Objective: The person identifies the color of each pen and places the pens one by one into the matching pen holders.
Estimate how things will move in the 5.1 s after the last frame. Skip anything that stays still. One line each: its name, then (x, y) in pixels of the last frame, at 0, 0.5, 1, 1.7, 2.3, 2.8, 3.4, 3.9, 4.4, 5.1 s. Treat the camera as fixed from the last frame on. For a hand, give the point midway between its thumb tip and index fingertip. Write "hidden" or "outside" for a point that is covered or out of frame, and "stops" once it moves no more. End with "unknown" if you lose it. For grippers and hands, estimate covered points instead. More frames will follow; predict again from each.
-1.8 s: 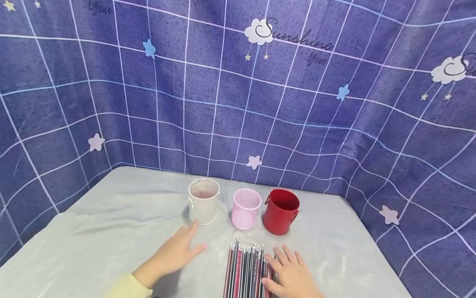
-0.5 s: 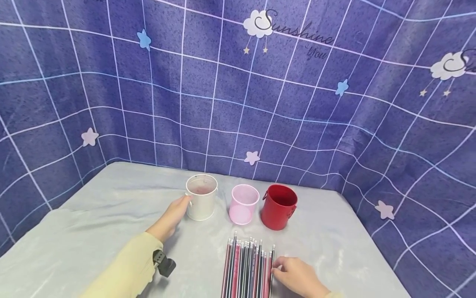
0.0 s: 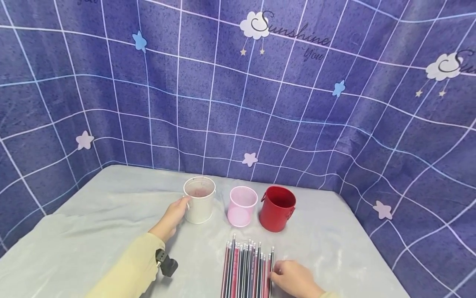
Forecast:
black pencil with white eraser: (271, 274) (271, 273) (270, 272) (271, 269) (272, 270) (274, 267) (276, 262) (276, 254) (271, 243) (280, 221)
right hand: (268, 277) (268, 276) (268, 273) (267, 268) (267, 270) (269, 267) (270, 258) (269, 250) (266, 242) (274, 221)

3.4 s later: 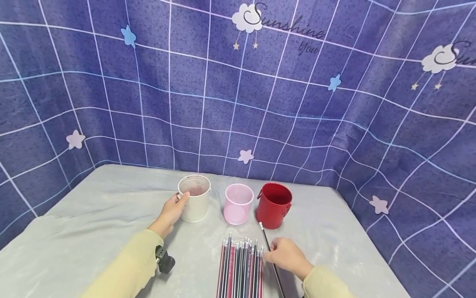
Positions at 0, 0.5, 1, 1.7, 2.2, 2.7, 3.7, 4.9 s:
black pencil with white eraser: (272, 260) (272, 252) (267, 242) (276, 219) (281, 207) (287, 198) (291, 189) (296, 185)
right hand: (266, 257) (265, 249) (262, 241) (270, 219) (276, 208) (281, 198) (285, 189) (291, 184)

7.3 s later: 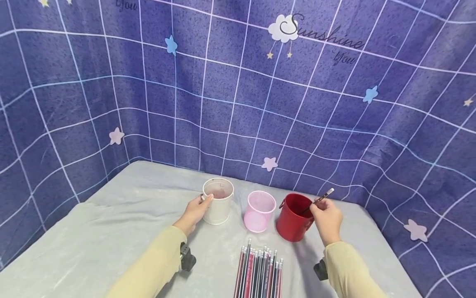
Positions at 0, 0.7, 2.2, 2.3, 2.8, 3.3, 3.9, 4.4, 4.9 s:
black pencil with white eraser: (315, 203) (313, 204) (298, 201) (298, 201) (295, 200) (290, 197) stops
right hand: (309, 204) (307, 207) (293, 209) (292, 209) (290, 207) (292, 205) (275, 234) (271, 261) (270, 276)

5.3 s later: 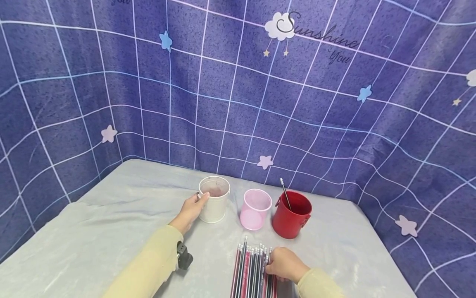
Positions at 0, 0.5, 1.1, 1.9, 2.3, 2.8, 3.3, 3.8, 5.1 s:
black pencil with white eraser: (268, 273) (268, 273) (269, 273) (268, 274) (268, 273) (267, 273) (264, 266) (268, 252) (285, 212)
right hand: (267, 273) (265, 274) (268, 273) (268, 272) (265, 270) (264, 268) (259, 262) (265, 244) (286, 206)

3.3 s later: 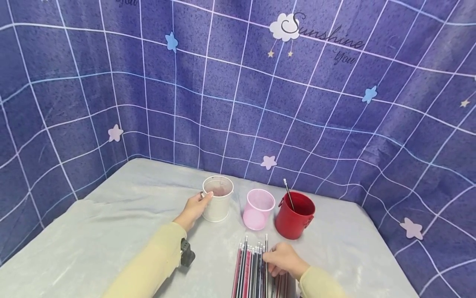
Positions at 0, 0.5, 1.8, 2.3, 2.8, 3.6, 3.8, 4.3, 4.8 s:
black pencil with white eraser: (267, 266) (271, 252) (288, 212) (303, 196) (312, 192) (320, 185) (317, 185) (312, 190) (308, 194)
right hand: (262, 262) (267, 244) (289, 207) (303, 194) (312, 191) (319, 181) (314, 178) (308, 187) (303, 195)

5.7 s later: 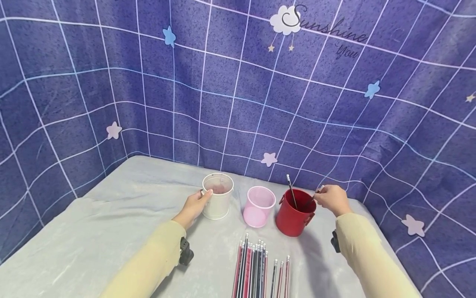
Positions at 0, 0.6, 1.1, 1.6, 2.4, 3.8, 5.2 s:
right hand: (312, 199) (321, 206) (324, 211) (322, 217) (301, 229) (261, 268) (259, 271)

